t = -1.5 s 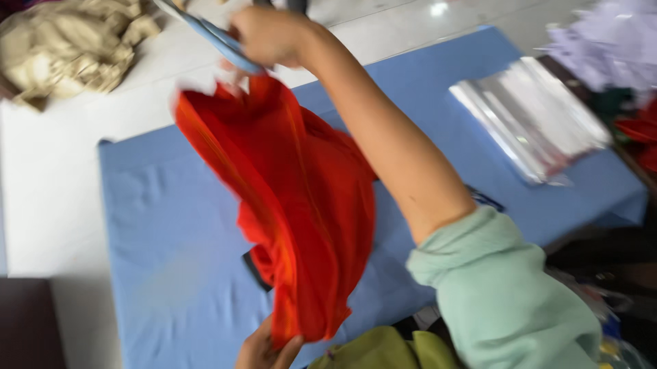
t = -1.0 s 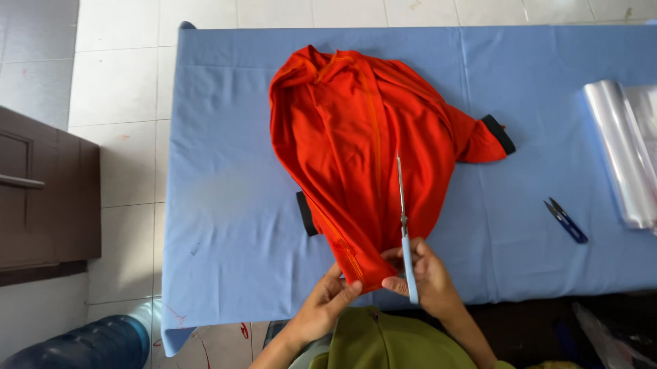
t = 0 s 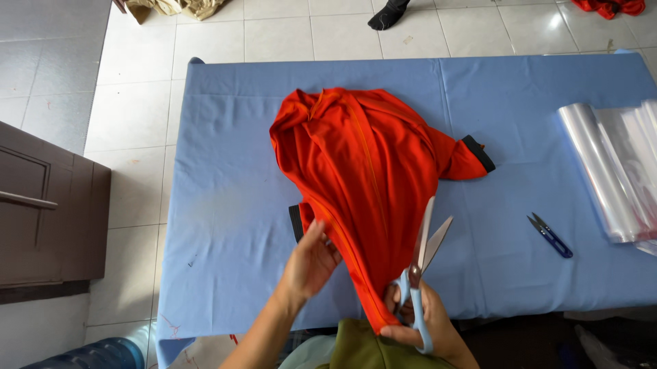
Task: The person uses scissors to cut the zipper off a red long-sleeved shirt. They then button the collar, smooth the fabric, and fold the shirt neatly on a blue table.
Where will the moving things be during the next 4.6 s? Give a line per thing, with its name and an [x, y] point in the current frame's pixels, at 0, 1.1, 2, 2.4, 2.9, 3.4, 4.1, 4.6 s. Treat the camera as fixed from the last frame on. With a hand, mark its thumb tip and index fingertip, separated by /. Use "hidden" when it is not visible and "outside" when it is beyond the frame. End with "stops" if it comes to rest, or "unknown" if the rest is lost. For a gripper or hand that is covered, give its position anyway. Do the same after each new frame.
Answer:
red shirt with black cuffs: [364, 179] [361, 186] [357, 193] [363, 186] [358, 187] [353, 193] stops
large scissors with light blue handles: [415, 275] [414, 274] [407, 302] [372, 289] [365, 282] [387, 288] [402, 343] [406, 357]
left hand: [328, 229]/[340, 218] [251, 133]/[243, 126] [356, 309]/[358, 309] [355, 311]/[362, 300] [352, 334]/[356, 302] [360, 344]/[354, 293] [347, 323]/[353, 318] [361, 338]/[361, 318]
right hand: [382, 333]/[400, 305] [393, 326]/[408, 309] [373, 320]/[387, 299] [352, 314]/[372, 305] [357, 305]/[371, 301] [361, 323]/[388, 307] outside/[422, 366] outside

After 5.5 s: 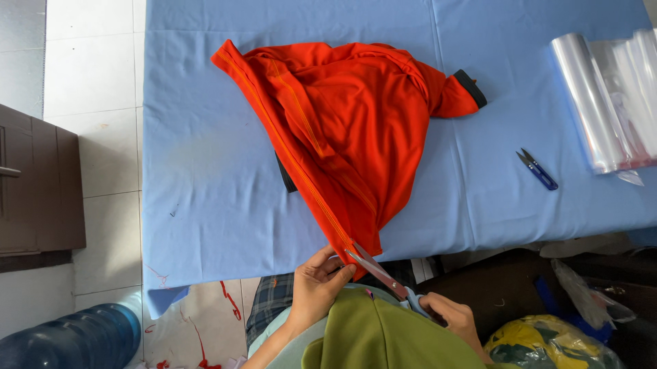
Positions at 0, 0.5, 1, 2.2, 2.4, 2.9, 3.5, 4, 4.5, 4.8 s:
large scissors with light blue handles: [399, 290] [398, 289] [397, 288] [383, 281] [383, 281] [384, 278] [380, 275] [372, 268] [370, 263] [361, 262]
left hand: [356, 273]/[350, 245] [356, 274]/[350, 244] [358, 274]/[352, 243] [347, 258]/[349, 241] [348, 258]/[350, 240] [349, 258]/[352, 241] [341, 249]/[348, 235] [341, 250]/[343, 225] [330, 244]/[340, 232] [323, 240]/[330, 222]
right hand: [419, 317]/[425, 325] [420, 318]/[424, 325] [419, 314]/[422, 322] [409, 309]/[406, 316] [406, 307]/[407, 318] [413, 313]/[407, 315] [405, 303]/[406, 315] [398, 299]/[401, 305] [395, 296]/[393, 301] [381, 294]/[392, 301]

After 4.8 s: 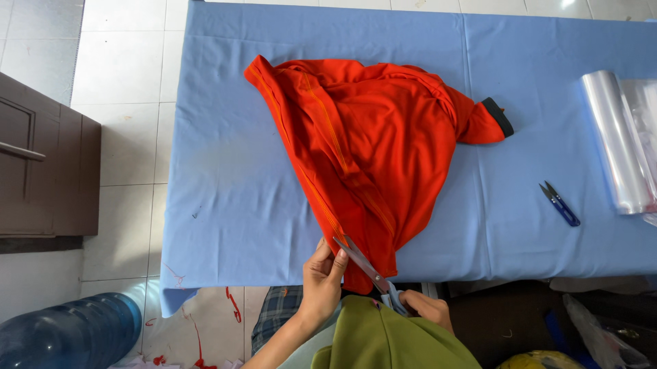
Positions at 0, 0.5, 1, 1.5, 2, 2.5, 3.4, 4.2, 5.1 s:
red shirt with black cuffs: [370, 147] [362, 148] [360, 144] [356, 143] [358, 141] [358, 141] [355, 143] stops
large scissors with light blue handles: [379, 281] [372, 270] [367, 265] [360, 255] [360, 257] [358, 249] [354, 245] stops
left hand: [345, 257]/[353, 239] [342, 255]/[349, 235] [327, 240]/[338, 228] [328, 239]/[335, 220] [317, 227]/[329, 213] [325, 231]/[335, 216] [322, 228]/[331, 209] [314, 221]/[324, 205] [308, 216]/[322, 223]
right hand: [398, 316]/[407, 323] [395, 304]/[401, 311] [388, 298]/[395, 305] [381, 289]/[390, 294] [379, 288]/[385, 296] [372, 288]/[381, 290] [360, 283]/[373, 285] [371, 286]/[379, 289] [354, 285]/[374, 288]

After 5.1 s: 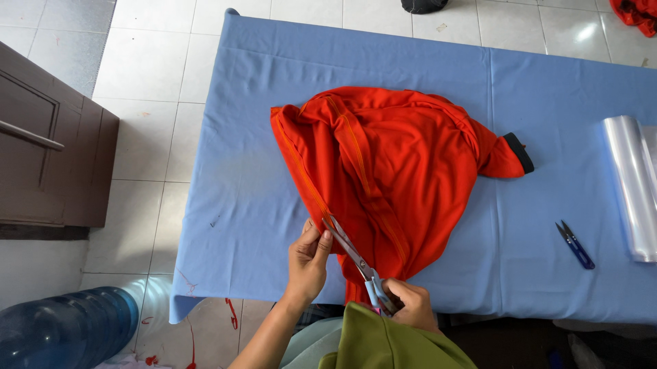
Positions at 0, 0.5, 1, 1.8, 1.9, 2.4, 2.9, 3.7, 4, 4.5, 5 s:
large scissors with light blue handles: [365, 270] [361, 263] [361, 260] [358, 258] [358, 258] [361, 259] [357, 254] [356, 251] stops
left hand: [328, 237]/[341, 245] [333, 247]/[343, 237] [335, 248]/[345, 241] [331, 243]/[340, 238] [333, 244]/[341, 239] [326, 234]/[336, 222] [325, 237]/[334, 218] [318, 227]/[327, 217] [324, 234]/[331, 221] stops
right hand: [367, 310]/[386, 314] [354, 308]/[376, 304] [361, 300]/[384, 307] [350, 307]/[379, 303] [350, 305]/[379, 301] [360, 297]/[383, 305] [352, 299]/[384, 298] [353, 297]/[386, 294] [352, 294]/[382, 288] [362, 279]/[382, 284] [357, 291]/[378, 282]

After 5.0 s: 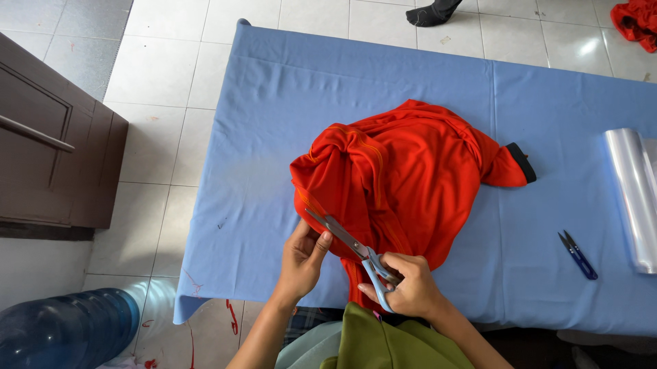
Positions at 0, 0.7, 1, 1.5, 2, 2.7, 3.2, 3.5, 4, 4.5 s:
left hand: [327, 237]/[333, 221] [325, 233]/[332, 221] [325, 230]/[335, 220] [334, 241]/[341, 233] [326, 227]/[334, 232] [342, 238]/[347, 235] [335, 226]/[338, 232] [340, 226]/[350, 218] [347, 232]/[354, 229] [337, 221]/[345, 225]
right hand: [360, 295]/[382, 286] [365, 282]/[384, 284] [360, 293]/[381, 284] [356, 291]/[384, 283] [363, 284]/[388, 287] [361, 290]/[390, 287] [370, 279]/[396, 286] [363, 293]/[385, 284] [364, 286]/[390, 286] [363, 289]/[390, 289]

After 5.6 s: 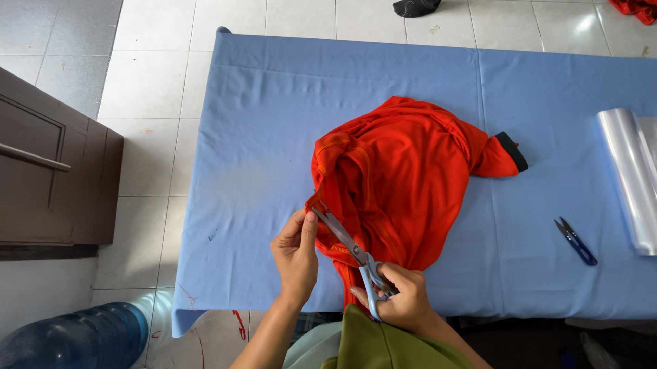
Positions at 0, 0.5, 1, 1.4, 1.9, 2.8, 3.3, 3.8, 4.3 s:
red shirt with black cuffs: [388, 184] [389, 185] [389, 186] [390, 185] [389, 185] [378, 189] [378, 189] [389, 203] [414, 231]
large scissors with light blue handles: [359, 254] [363, 258] [367, 255] [370, 255] [368, 258] [556, 218] [554, 186] stops
left hand: [312, 221]/[325, 225] [313, 221]/[326, 218] [318, 225]/[332, 227] [320, 227]/[328, 239] [315, 229]/[325, 231] [277, 221]/[281, 220] [146, 309]/[160, 300] unknown
right hand: [353, 295]/[380, 293] [357, 301]/[385, 298] [364, 291]/[391, 296] [371, 284]/[397, 298] [373, 289]/[402, 301] [529, 252]/[557, 250] [442, 197]/[458, 185] [387, 314]/[390, 317] [532, 333]/[493, 328]

